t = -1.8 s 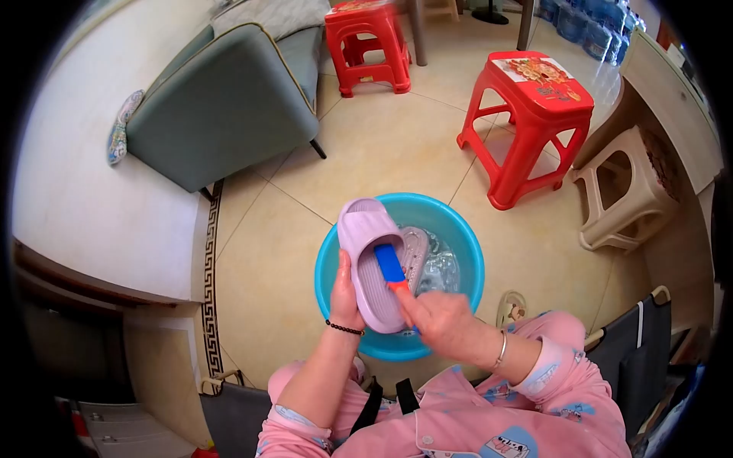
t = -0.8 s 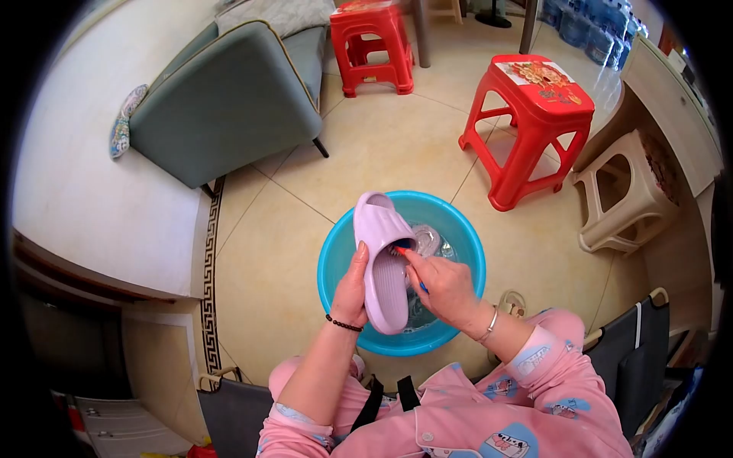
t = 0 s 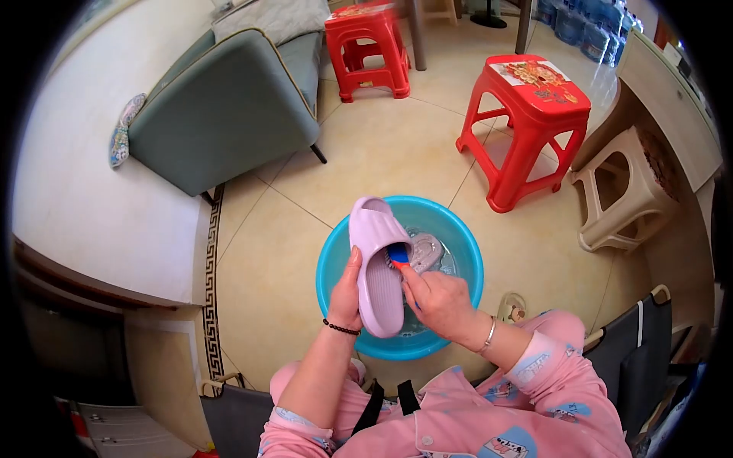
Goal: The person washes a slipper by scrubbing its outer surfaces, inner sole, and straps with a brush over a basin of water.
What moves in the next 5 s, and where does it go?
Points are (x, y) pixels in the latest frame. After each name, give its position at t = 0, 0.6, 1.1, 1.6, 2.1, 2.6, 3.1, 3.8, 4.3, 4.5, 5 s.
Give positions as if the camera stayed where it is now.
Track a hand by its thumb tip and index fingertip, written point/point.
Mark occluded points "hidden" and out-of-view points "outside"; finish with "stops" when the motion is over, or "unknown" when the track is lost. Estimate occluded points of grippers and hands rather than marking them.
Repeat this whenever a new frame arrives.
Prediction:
lilac slide slipper: (378, 266) (388, 273) (388, 270) (373, 275) (375, 278) (385, 280) (390, 281) (371, 275) (383, 278) (369, 276) (374, 275)
blue and orange scrub brush: (402, 266) (398, 268) (392, 289) (380, 291) (384, 296) (380, 265) (383, 262) (383, 300) (378, 268) (381, 306) (385, 293)
left hand: (350, 248)/(377, 240) (355, 253)/(388, 248) (362, 252)/(393, 245) (336, 255)/(372, 243) (330, 254)/(365, 239) (340, 255)/(374, 240) (346, 253)/(382, 241) (328, 248)/(361, 235) (341, 253)/(372, 240) (327, 249)/(358, 235) (335, 255)/(364, 241)
right hand: (407, 292)/(401, 266) (407, 290)/(404, 268) (401, 315)/(392, 293) (390, 311)/(383, 288) (402, 322)/(388, 300) (404, 302)/(390, 281) (409, 298)/(391, 278) (406, 326)/(383, 303) (409, 309)/(389, 284) (406, 333)/(382, 311) (404, 318)/(385, 297)

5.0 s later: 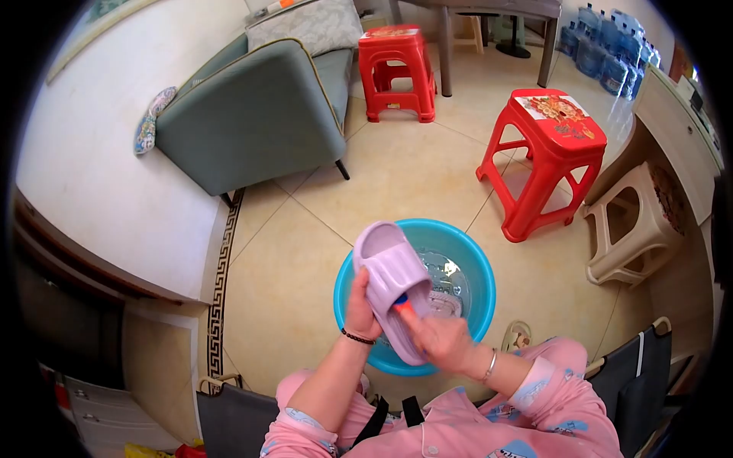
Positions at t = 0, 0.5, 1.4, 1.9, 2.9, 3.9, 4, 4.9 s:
blue and orange scrub brush: (405, 308) (391, 290) (396, 282) (411, 275) (397, 286) (415, 304) (419, 302) (411, 280)
left hand: (360, 269)/(388, 258) (342, 268)/(382, 256) (346, 267)/(387, 257) (356, 271)/(392, 260) (348, 265)/(389, 259) (339, 261)/(382, 253) (334, 261)/(378, 249) (349, 265)/(392, 253)
right hand: (420, 333)/(406, 312) (410, 327)/(401, 305) (418, 309)/(412, 296) (420, 305)/(417, 293) (416, 314)/(412, 306) (426, 314)/(417, 302) (427, 316)/(421, 301) (424, 310)/(420, 294)

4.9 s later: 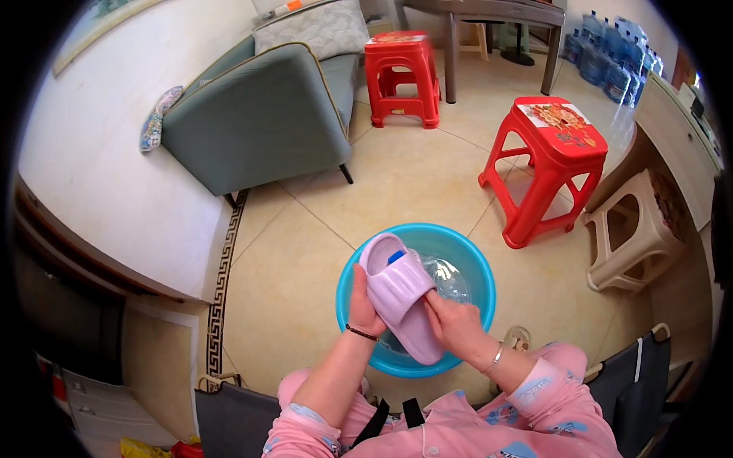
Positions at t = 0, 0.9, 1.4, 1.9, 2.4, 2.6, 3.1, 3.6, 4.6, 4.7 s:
blue and orange scrub brush: (413, 282) (415, 304) (397, 289) (414, 277) (400, 291) (407, 284) (397, 289) (416, 280) stops
left hand: (353, 265)/(395, 255) (339, 262)/(381, 252) (355, 265)/(393, 261) (361, 269)/(398, 259) (350, 266)/(390, 260) (354, 265)/(392, 256) (356, 266)/(393, 260) (366, 271)/(399, 260) stops
right hand: (425, 311)/(422, 296) (426, 320)/(418, 305) (415, 315)/(413, 309) (420, 306)/(422, 300) (420, 317)/(417, 309) (418, 316)/(414, 305) (415, 310)/(409, 305) (422, 308)/(415, 300) stops

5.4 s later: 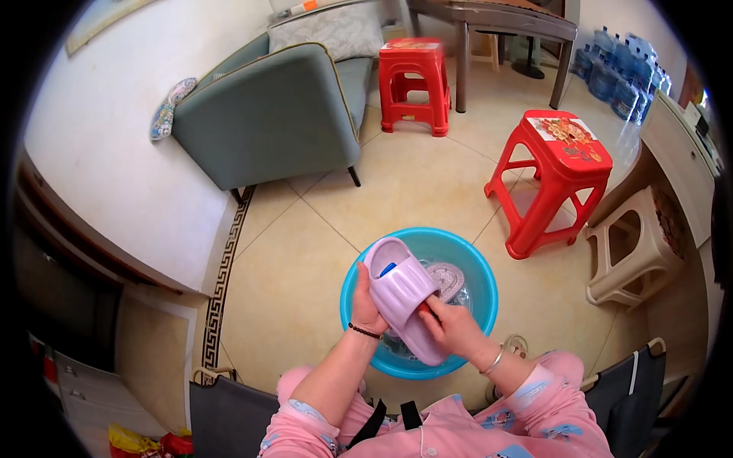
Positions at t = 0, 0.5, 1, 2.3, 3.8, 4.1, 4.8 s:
lilac slide slipper: (407, 300) (415, 298) (411, 306) (415, 311) (430, 297) (429, 299) (405, 304)
blue and orange scrub brush: (409, 292) (422, 277) (408, 290) (413, 294) (476, 255) (473, 259) (464, 291)
left hand: (358, 264)/(396, 258) (376, 269)/(410, 262) (361, 264)/(398, 260) (369, 266)/(404, 265) (429, 292)/(417, 270) (437, 313)/(414, 264) (395, 294)/(394, 270)
right hand: (421, 318)/(418, 306) (420, 303)/(415, 295) (422, 313)/(415, 307) (427, 318)/(420, 306) (464, 264)/(462, 272) (463, 266)/(460, 276) (466, 298)/(457, 285)

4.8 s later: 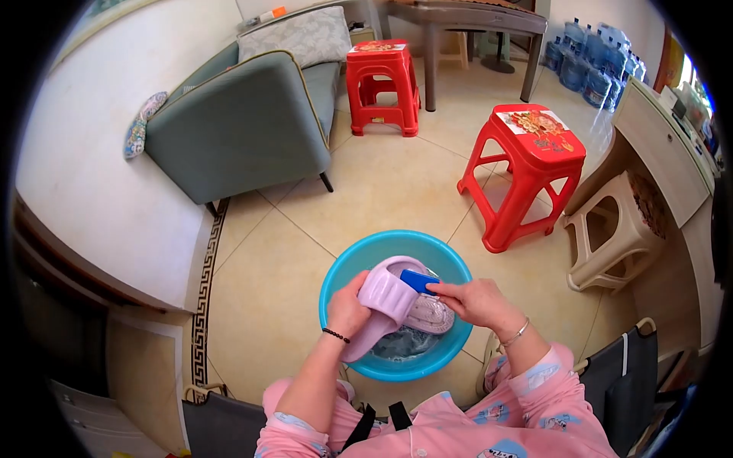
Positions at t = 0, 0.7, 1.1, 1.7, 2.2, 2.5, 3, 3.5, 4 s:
blue and orange scrub brush: (440, 291) (428, 274) (432, 286) (422, 275) (433, 277) (436, 264) (437, 264) (407, 290) (417, 284)
left hand: (372, 298)/(369, 274) (377, 304)/(378, 276) (367, 302)/(369, 274) (369, 302)/(364, 275) (371, 302)/(371, 272) (379, 301)/(369, 274) (380, 299)/(370, 276) (387, 300)/(372, 276) (380, 308)/(374, 284)
right hand: (443, 297)/(432, 285) (425, 288)/(420, 269) (435, 291)/(428, 271) (422, 281)/(423, 261) (434, 288)/(423, 269) (434, 272)/(441, 246) (438, 272)/(439, 255) (416, 295)/(413, 273) (420, 295)/(416, 276)

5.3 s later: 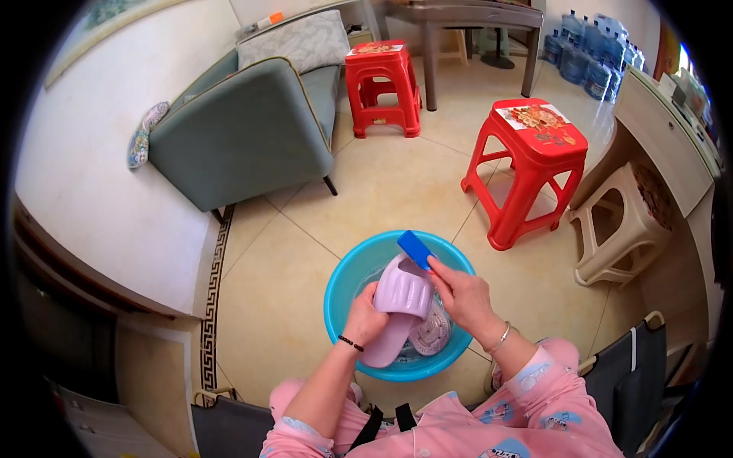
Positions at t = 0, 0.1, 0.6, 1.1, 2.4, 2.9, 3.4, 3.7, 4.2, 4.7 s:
lilac slide slipper: (397, 309) (396, 307) (397, 306) (395, 299) (387, 302) (383, 297) (373, 293) (386, 300) (381, 300) (376, 298)
blue and orange scrub brush: (431, 267) (420, 280) (403, 311) (414, 288) (434, 278) (446, 267) (454, 266) (444, 271) (455, 281) (454, 281)
left hand: (391, 306)/(388, 284) (389, 305)/(386, 284) (389, 310)/(388, 287) (391, 309)/(379, 289) (374, 301)/(374, 279) (371, 300)/(370, 281) (368, 295)/(365, 274) (375, 303)/(375, 283) (369, 302)/(370, 281) (369, 302)/(367, 280)
right hand: (429, 285)/(425, 267) (424, 293)/(419, 274) (412, 314)/(404, 296) (420, 304)/(413, 287) (439, 286)/(431, 272) (447, 275)/(442, 265) (451, 279)/(448, 270) (438, 282)/(434, 274) (452, 285)/(445, 280) (449, 287)/(445, 281)

